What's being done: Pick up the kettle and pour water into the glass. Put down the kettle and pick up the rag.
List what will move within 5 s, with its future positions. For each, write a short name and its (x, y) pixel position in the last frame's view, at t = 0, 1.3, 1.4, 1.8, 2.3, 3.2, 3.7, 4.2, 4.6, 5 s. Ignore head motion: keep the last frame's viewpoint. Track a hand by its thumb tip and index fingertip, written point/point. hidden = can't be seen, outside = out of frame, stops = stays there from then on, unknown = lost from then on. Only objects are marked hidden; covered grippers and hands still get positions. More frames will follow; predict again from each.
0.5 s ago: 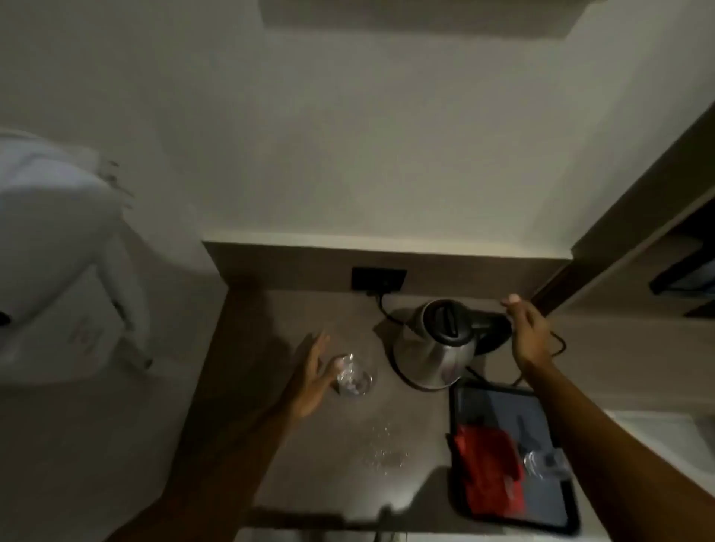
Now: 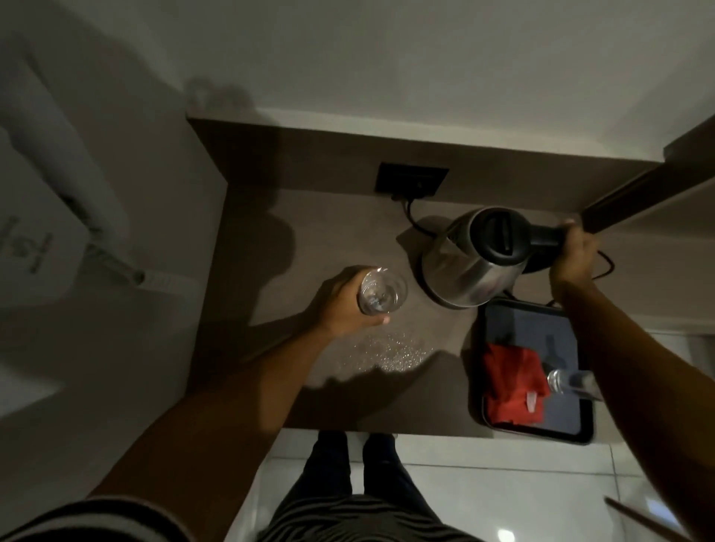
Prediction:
stainless steel electric kettle: (483, 256) (468, 256) (473, 253) (494, 246) (498, 243) (486, 249) (471, 253) (480, 256) stops
right hand: (570, 221)/(565, 232) (481, 199)/(501, 227) (484, 192)/(509, 222) (500, 184)/(533, 213) (502, 174)/(538, 202) (501, 180)/(523, 212) (549, 209)/(544, 233) (573, 217)/(546, 225) (592, 220)/(561, 229) (474, 375)/(507, 347)

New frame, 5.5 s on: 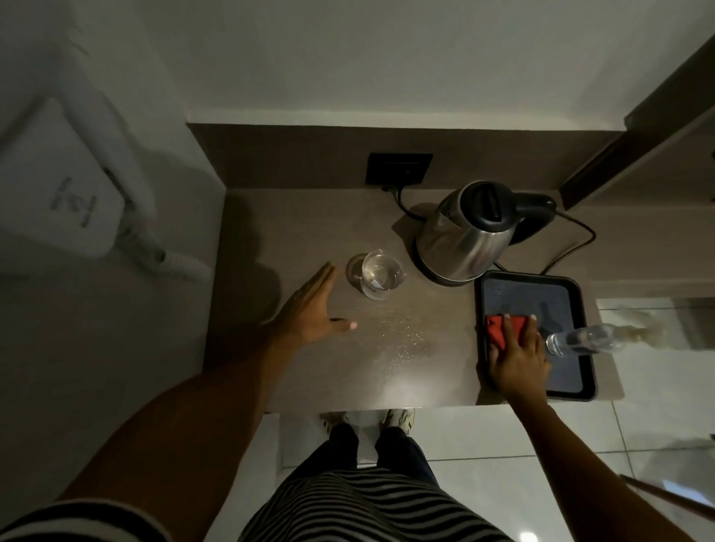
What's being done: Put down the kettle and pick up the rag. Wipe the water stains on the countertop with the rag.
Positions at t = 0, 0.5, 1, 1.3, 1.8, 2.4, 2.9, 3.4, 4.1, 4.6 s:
red rag: (509, 340) (461, 321) (412, 321) (345, 366) (371, 336) (410, 327) (425, 321) (374, 362) (302, 413) (538, 329)
left hand: (357, 326)/(332, 264) (309, 319)/(297, 286) (309, 316)/(297, 285) (308, 317)/(297, 286) (308, 317)/(299, 287) (305, 318)/(296, 293) stops
right hand: (490, 350)/(508, 320) (458, 335)/(467, 294) (398, 321)/(425, 303) (332, 393)/(329, 355) (347, 339)/(375, 317) (391, 333)/(417, 311) (422, 336)/(429, 308) (382, 386)/(361, 359) (302, 417)/(303, 409) (519, 347)/(540, 319)

